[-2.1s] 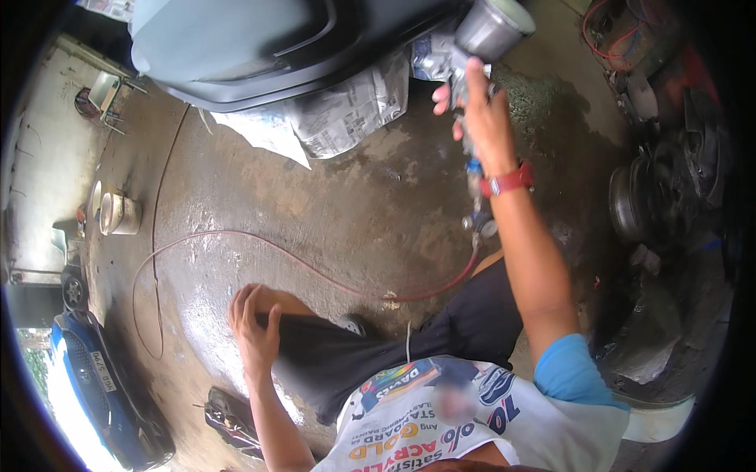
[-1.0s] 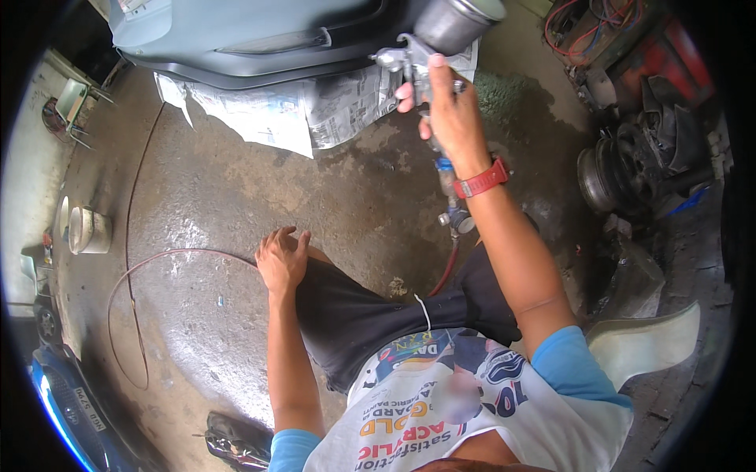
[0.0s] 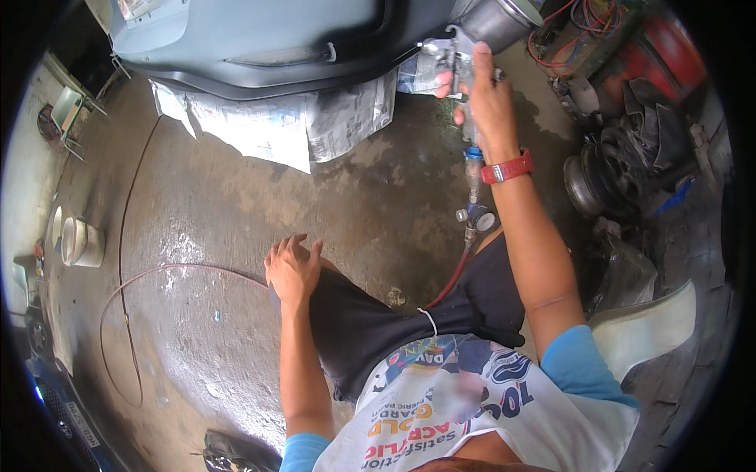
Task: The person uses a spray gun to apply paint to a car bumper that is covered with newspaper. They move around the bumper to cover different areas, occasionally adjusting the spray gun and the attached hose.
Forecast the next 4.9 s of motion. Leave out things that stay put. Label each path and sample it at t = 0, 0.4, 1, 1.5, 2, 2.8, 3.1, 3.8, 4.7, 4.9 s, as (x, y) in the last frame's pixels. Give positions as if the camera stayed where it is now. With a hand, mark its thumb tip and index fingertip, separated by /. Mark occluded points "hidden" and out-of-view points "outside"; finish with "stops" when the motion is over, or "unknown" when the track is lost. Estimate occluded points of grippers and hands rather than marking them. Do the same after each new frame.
metal spray gun with paint cup: (464, 61) (469, 47) (458, 15) (445, 18) (526, 43) outside outside (471, 64) (260, 155) (261, 127)
red air hose: (195, 265) (209, 266) (216, 273) (206, 278) (203, 282) (210, 281) (211, 282) (213, 266) (171, 275) (168, 273)
left hand: (317, 243)/(302, 237) (314, 246)/(300, 239) (316, 244)/(301, 237) (320, 241)/(305, 234) (320, 240)/(304, 233) (310, 243)/(296, 237) (311, 243)/(297, 238) (310, 244)/(297, 239) (258, 161)/(290, 151) (249, 134)/(286, 124)
right hand: (478, 43)/(448, 59) (473, 54)/(456, 50) (453, 25)/(446, 13) (439, 19)/(431, 19) outside outside unknown

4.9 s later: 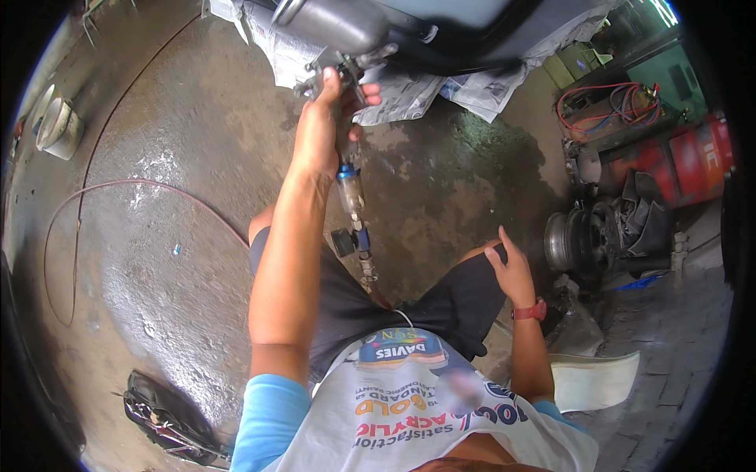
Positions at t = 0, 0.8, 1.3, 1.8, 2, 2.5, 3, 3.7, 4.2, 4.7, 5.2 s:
metal spray gun with paint cup: (338, 66) (359, 46) (366, 47) (366, 45) (372, 43) (517, 151) (507, 154) (471, 116) (418, 88) (419, 76) (417, 65)
red air hose: (159, 184) (159, 186) (163, 183) (162, 185) (167, 180) (166, 176) (284, 155) (243, 125) (161, 150) (140, 165) (139, 168)
left hand: (326, 66)/(361, 76) (349, 46)/(379, 62) (354, 49)/(378, 63) (355, 46)/(382, 63) (358, 42)/(391, 52) (526, 195)/(491, 132) (508, 201)/(510, 188) (423, 182)/(428, 186) (390, 164)/(412, 174) (371, 138)/(388, 155) (361, 131)/(376, 145)
right hand: (486, 251)/(500, 227) (486, 272)/(500, 255) unknown

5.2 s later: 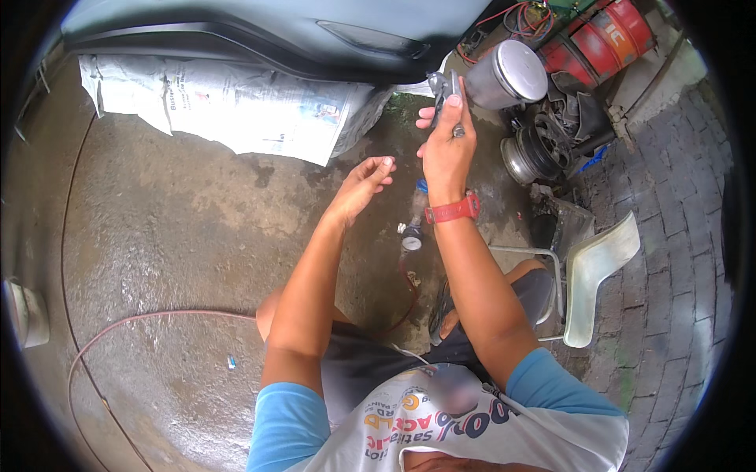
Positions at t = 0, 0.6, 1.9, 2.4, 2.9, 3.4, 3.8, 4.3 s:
metal spray gun with paint cup: (451, 90) (458, 91) (472, 93) (519, 69) (536, 59) (520, 63) outside outside
red air hose: (183, 313) (185, 305) (193, 297) (195, 299) (292, 250) (325, 147) outside hidden
left hand: (388, 157)/(394, 162) (390, 158)/(395, 164) (396, 169)/(394, 173) (396, 173)/(392, 176) (413, 181)/(405, 182) (419, 229)/(403, 231) (359, 431)/(356, 437) outside
right hand: (451, 95)/(456, 81) (460, 92)/(463, 81) (489, 95)/(455, 103) (534, 68)/(501, 73) (548, 67)/(516, 61) (530, 64)/(512, 61) outside outside

